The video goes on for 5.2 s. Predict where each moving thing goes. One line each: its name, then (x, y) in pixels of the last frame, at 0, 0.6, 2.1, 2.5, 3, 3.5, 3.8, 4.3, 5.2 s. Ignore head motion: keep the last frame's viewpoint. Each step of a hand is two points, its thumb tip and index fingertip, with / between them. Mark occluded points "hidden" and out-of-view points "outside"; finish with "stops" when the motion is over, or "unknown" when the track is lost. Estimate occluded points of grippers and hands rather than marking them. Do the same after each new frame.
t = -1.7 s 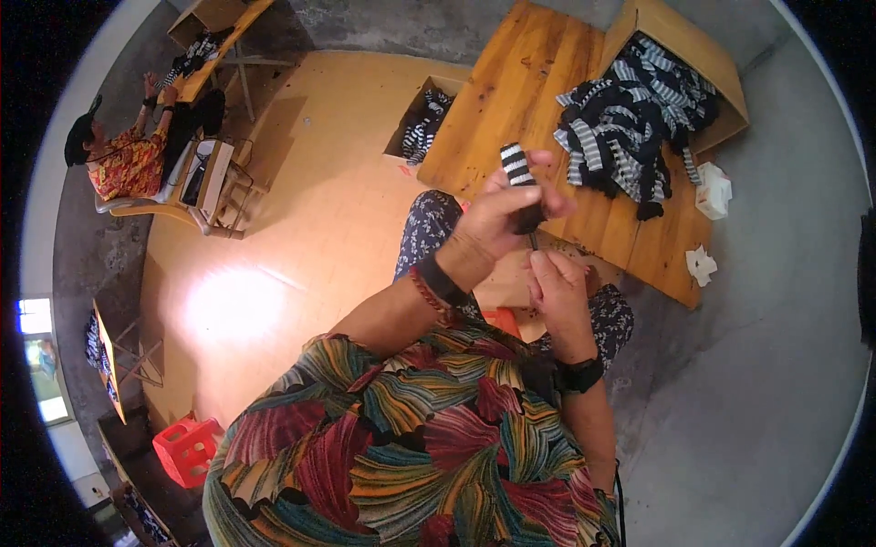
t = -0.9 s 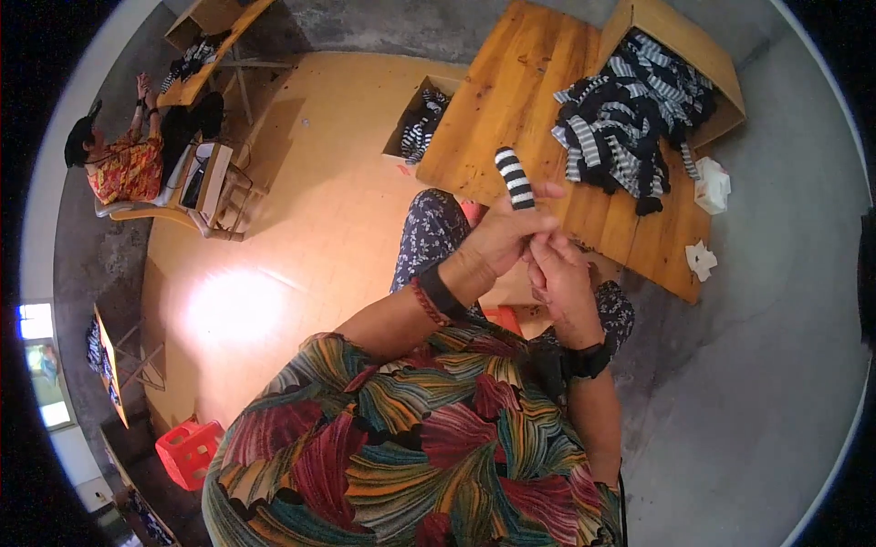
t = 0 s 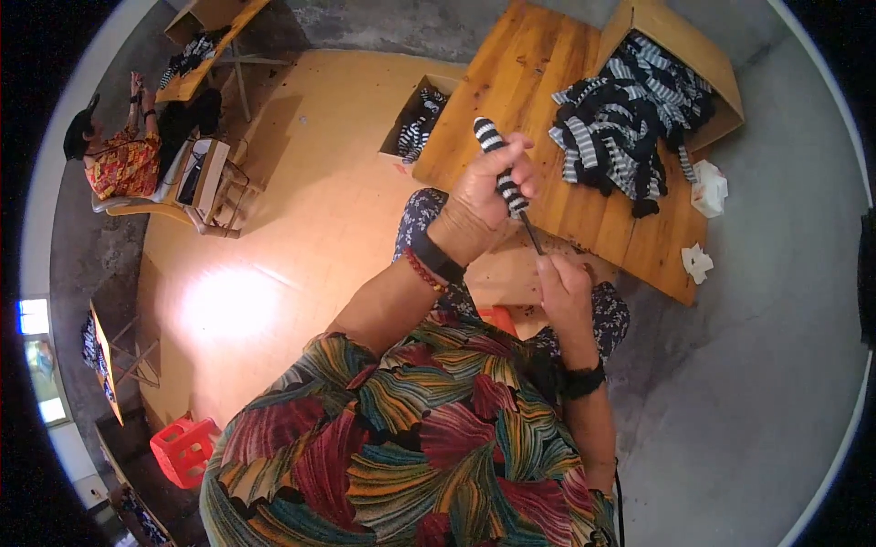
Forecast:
black-and-white striped fabric piece with black tip: (502, 171) (513, 172) (537, 214) (544, 232) (538, 222) (538, 201) (556, 212) (549, 195) (543, 192)
thin metal rod tool with pink handle: (535, 242) hidden (542, 299) (539, 299) (531, 299) (541, 300) (544, 297) (541, 299) (538, 300)
left hand: (513, 144)/(527, 145) (523, 171)/(546, 181) (537, 164)/(540, 152) (550, 163)/(556, 154) (548, 177)/(561, 179) (564, 192)/(574, 214) (544, 168)/(559, 160) (565, 196)/(572, 178) (564, 195)/(568, 175)
right hand: (543, 260)/(544, 273) (544, 243)/(535, 260) (557, 268)/(548, 285) (558, 267)/(550, 287) (549, 252)/(544, 269) (556, 254)/(551, 271) (561, 261)/(552, 273) (558, 263)/(551, 276) (555, 251)/(547, 270)

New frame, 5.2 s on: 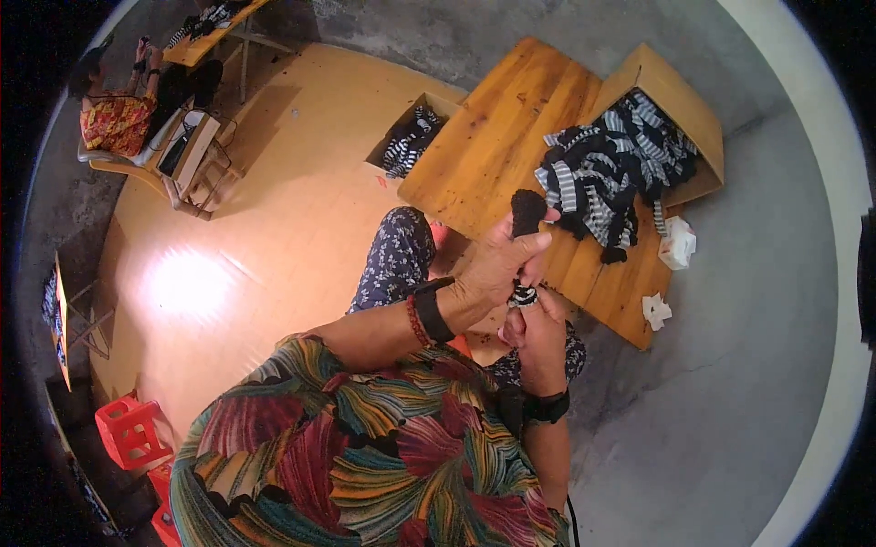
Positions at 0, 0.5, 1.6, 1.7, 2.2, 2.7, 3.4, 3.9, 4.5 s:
black-and-white striped fabric piece with black tip: (526, 232) (520, 245) (529, 248) (530, 254) (529, 249) (529, 240) (543, 245) (533, 245) (527, 251)
left hand: (547, 239)/(552, 220) (534, 207)/(548, 195) (532, 198)/(541, 201) (538, 223)/(543, 226) (536, 210)/(547, 196) (546, 243)/(562, 238) (557, 244)/(573, 252) (541, 195)/(556, 204) (534, 212)/(549, 211)

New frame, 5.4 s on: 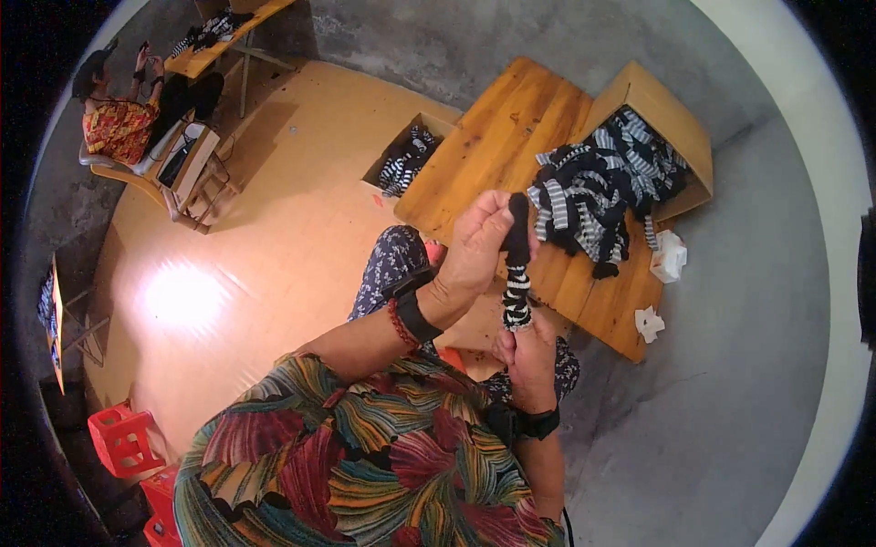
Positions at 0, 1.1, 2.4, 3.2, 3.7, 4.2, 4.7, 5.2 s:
black-and-white striped fabric piece with black tip: (517, 261) (516, 261) (491, 334) (531, 316) (537, 315) (536, 302) (543, 321) (532, 295)
left hand: (514, 211)/(525, 217) (508, 210)/(517, 217) (543, 294)/(524, 307) (538, 311)/(540, 299) (550, 310)/(551, 299) (547, 285)/(545, 283) (566, 314)/(562, 312) (534, 267)/(538, 272)
right hand: (519, 310)/(509, 324) (517, 304)/(507, 316) (533, 348)/(534, 350) (525, 342)/(519, 359) (529, 336)/(523, 361) (532, 341)/(527, 353) stops

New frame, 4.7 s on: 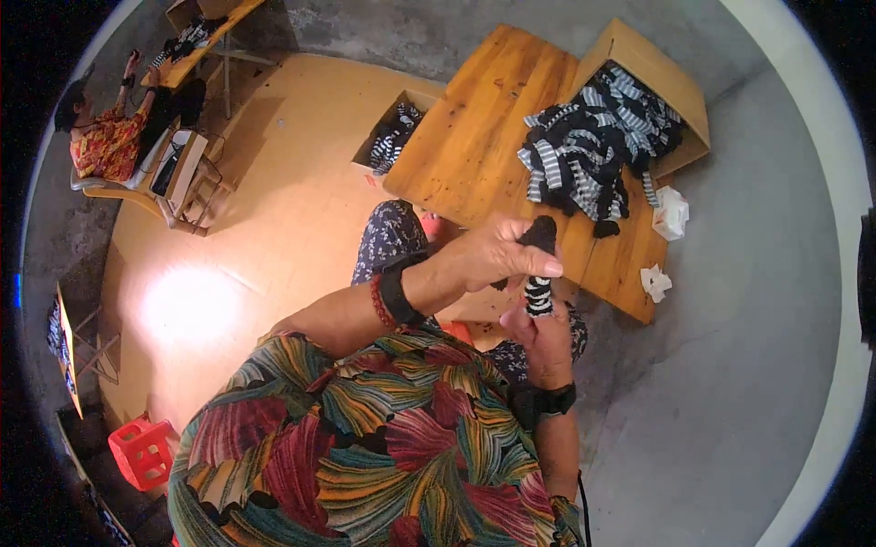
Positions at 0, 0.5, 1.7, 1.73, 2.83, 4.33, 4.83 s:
black-and-white striped fabric piece with black tip: (539, 279) (526, 253) (535, 248) (533, 248) (521, 239) (518, 232) (513, 235)
left hand: (560, 268)/(557, 267) (522, 222)/(528, 228) (528, 222)/(531, 218) (530, 221)/(532, 217) (517, 202)/(527, 203) (521, 173)/(527, 192) (516, 178)/(526, 212)
right hand: (529, 301)/(525, 318) (532, 302)/(526, 311) (553, 299)/(549, 310) (549, 298)/(545, 310) (520, 293)/(514, 302) (527, 284)/(519, 297) (509, 284)/(505, 306)

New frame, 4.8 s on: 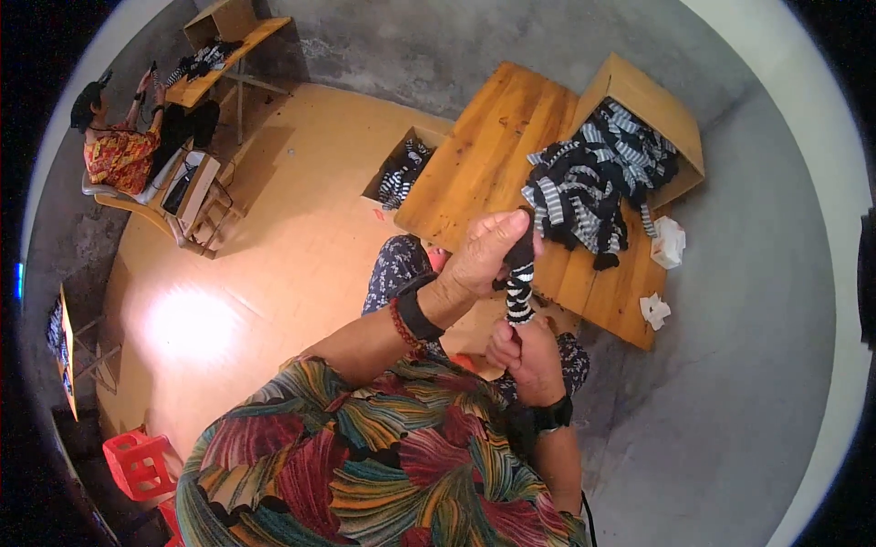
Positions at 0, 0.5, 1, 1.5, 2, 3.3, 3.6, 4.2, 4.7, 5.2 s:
black-and-white striped fabric piece with black tip: (520, 268) (537, 252) (539, 259) (544, 286) (541, 277) (536, 289) (545, 287) (552, 284) (543, 294) (542, 285)
left hand: (524, 216)/(533, 247) (526, 211)/(532, 221) (535, 218)/(545, 216) (564, 267)/(560, 267) (537, 245)/(552, 244) (545, 256)/(545, 251) (545, 272)/(544, 262) (532, 242)/(539, 247) (541, 263)/(540, 264) (536, 253)/(536, 251)
right hand: (515, 314)/(512, 335) (542, 302)/(534, 320) (543, 309)/(534, 322) (532, 320)/(528, 344) (545, 316)/(533, 327) (529, 329)/(526, 349) (550, 320)/(553, 308) (569, 319)/(569, 319) (550, 328)/(539, 342) (546, 333)/(537, 339)

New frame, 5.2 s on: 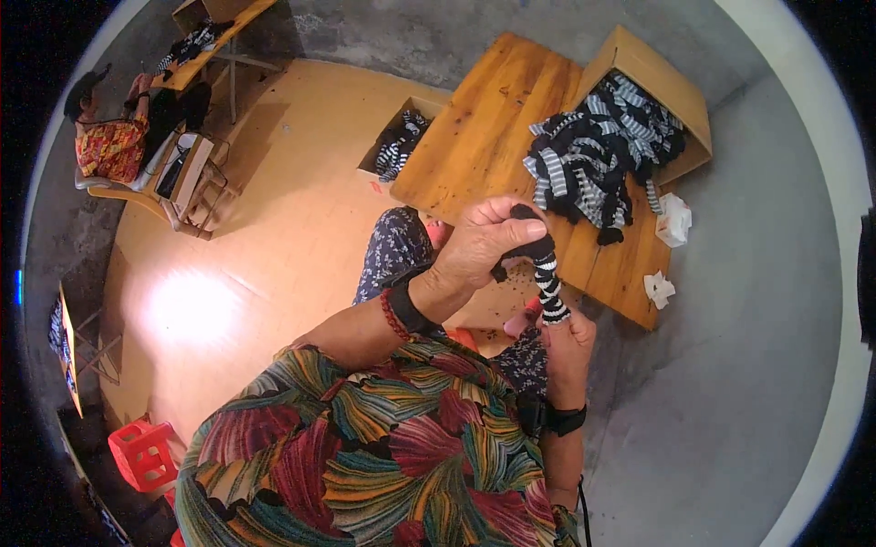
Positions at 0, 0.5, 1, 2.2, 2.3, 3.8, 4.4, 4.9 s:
black-and-white striped fabric piece with black tip: (543, 260) (548, 267) (534, 257) (535, 244) (534, 243) (516, 250) (512, 250) (518, 243)
left hand: (537, 227)/(537, 224) (555, 244)/(550, 247) (530, 216)/(538, 221) (525, 179)/(538, 200) (520, 178)/(532, 200) (511, 213)/(510, 217) (519, 207)/(526, 223) (502, 193)/(509, 212)
right hand: (547, 310)/(538, 317) (550, 303)/(540, 311) (537, 302)/(526, 316) (542, 293)/(531, 306) (543, 292)/(531, 304) (526, 295)/(521, 313) (506, 293)/(502, 317) (544, 291)/(543, 285)

